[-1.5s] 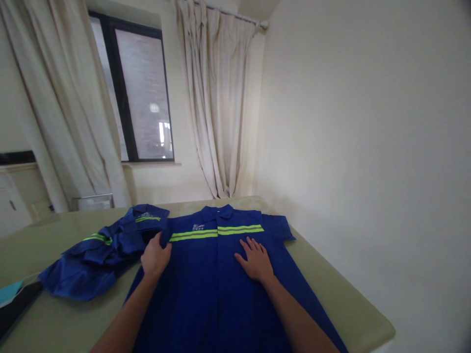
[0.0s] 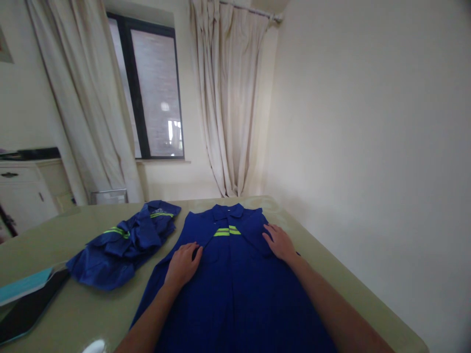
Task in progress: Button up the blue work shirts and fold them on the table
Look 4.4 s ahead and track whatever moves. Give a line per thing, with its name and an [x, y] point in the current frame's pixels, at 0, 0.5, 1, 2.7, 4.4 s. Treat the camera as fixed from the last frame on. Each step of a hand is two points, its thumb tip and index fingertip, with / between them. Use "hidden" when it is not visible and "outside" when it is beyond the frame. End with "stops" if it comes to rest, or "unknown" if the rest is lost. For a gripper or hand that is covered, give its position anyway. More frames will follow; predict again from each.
blue work shirt with neon stripes: [231, 273] [230, 267] [230, 265] [229, 301] [252, 239]
left hand: [201, 248]/[200, 247] [203, 249]/[200, 246] [203, 250]/[200, 246] [136, 303]/[145, 277] [260, 264]/[256, 233]
right hand: [263, 232]/[263, 225] [258, 218]/[264, 214] [249, 219]/[255, 210] [342, 290]/[329, 279] [263, 231]/[265, 221]

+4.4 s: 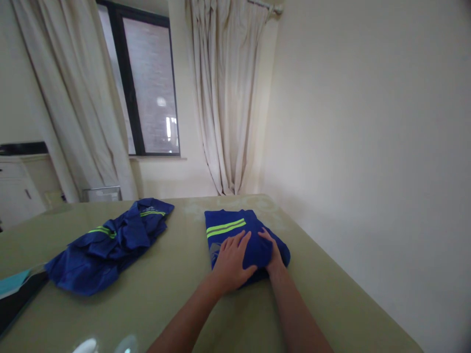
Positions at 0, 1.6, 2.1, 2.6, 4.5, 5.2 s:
blue work shirt with neon stripes: [244, 240] [270, 215] [266, 217] stops
blue work shirt with neon stripes: [110, 246] [148, 243] [196, 270] [210, 227] [193, 284] [197, 313]
left hand: [253, 266]/[251, 233] [155, 260]/[164, 248] [173, 271]/[174, 255] [161, 218]/[161, 212] [121, 232]/[115, 231] [207, 259]/[205, 216]
right hand: [258, 230]/[260, 220] [246, 229]/[246, 218] [236, 237]/[229, 237] [247, 210]/[250, 202] [252, 196]/[248, 196] [204, 241]/[207, 224]

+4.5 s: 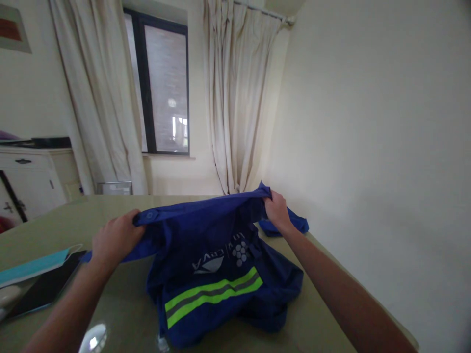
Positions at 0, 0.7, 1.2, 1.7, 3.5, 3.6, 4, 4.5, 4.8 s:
blue work shirt with neon stripes: [217, 265] [229, 281] [248, 218] [223, 268] [208, 282] [209, 278] [209, 257] [189, 271] [203, 262]
left hand: [148, 220]/[143, 219] [229, 245]/[225, 209] [239, 217]/[234, 214] [194, 233]/[195, 233] [206, 242]/[204, 230] [199, 243]/[199, 234] [201, 206]/[192, 187] [200, 335]/[209, 295] [217, 262]/[216, 245]
right hand: [264, 195]/[259, 195] [224, 231]/[225, 217] [242, 161]/[240, 148] [246, 331]/[236, 280] [242, 235]/[241, 233] [245, 233]/[243, 231] [241, 197]/[248, 188] [246, 296]/[246, 269] [247, 239]/[251, 231]

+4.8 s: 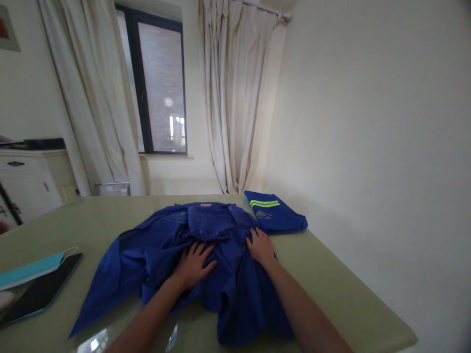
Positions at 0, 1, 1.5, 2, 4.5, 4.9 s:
blue work shirt with neon stripes: [202, 265] [199, 273] [184, 273] [174, 269] hidden [230, 262]
left hand: [216, 264]/[215, 247] [234, 256]/[229, 239] unknown
right hand: [247, 239]/[250, 231] [274, 247]/[273, 248] [213, 314]/[197, 288] [238, 232]/[236, 238] [225, 256]/[225, 247] unknown

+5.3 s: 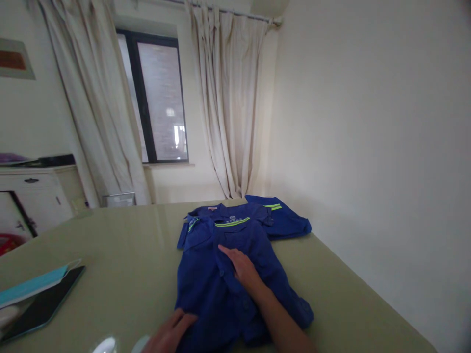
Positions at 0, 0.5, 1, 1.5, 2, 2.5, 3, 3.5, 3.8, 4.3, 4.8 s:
blue work shirt with neon stripes: [227, 273] [227, 268] [213, 265] [216, 270] [207, 267] [212, 272] [213, 273] [209, 275] [209, 269] [207, 260] [209, 259]
left hand: [171, 346]/[195, 314] [178, 246]/[172, 248] unknown
right hand: [229, 266]/[221, 248] [216, 281]/[227, 277] [229, 258]/[226, 259] [230, 267]/[231, 266] [241, 242]/[243, 250] [229, 268]/[230, 251] [242, 255]/[239, 233] [244, 250]/[240, 230] [216, 271]/[213, 255] [200, 299]/[198, 285] [205, 288]/[200, 290]

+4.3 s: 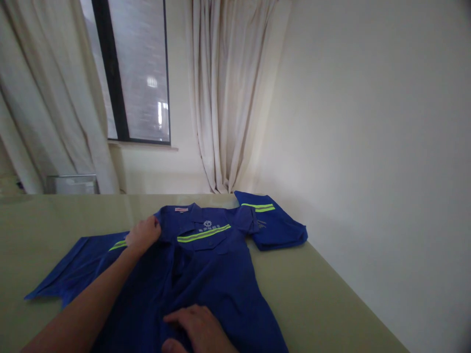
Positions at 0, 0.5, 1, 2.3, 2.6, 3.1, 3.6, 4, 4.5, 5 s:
blue work shirt with neon stripes: [180, 277] [184, 276] [183, 269] [187, 269] [180, 273] [179, 279] [180, 276] [177, 282] [181, 282] [183, 282]
left hand: [163, 220]/[159, 219] [190, 236]/[183, 234] [183, 222]/[182, 221] [160, 291]/[159, 297] [191, 317]/[200, 315] [131, 277]/[132, 271] [177, 320]/[192, 312] [181, 322]/[197, 311] [186, 319]/[196, 315] [181, 307]/[189, 305]
right hand: [162, 352]/[163, 321] [172, 333]/[164, 331] unknown

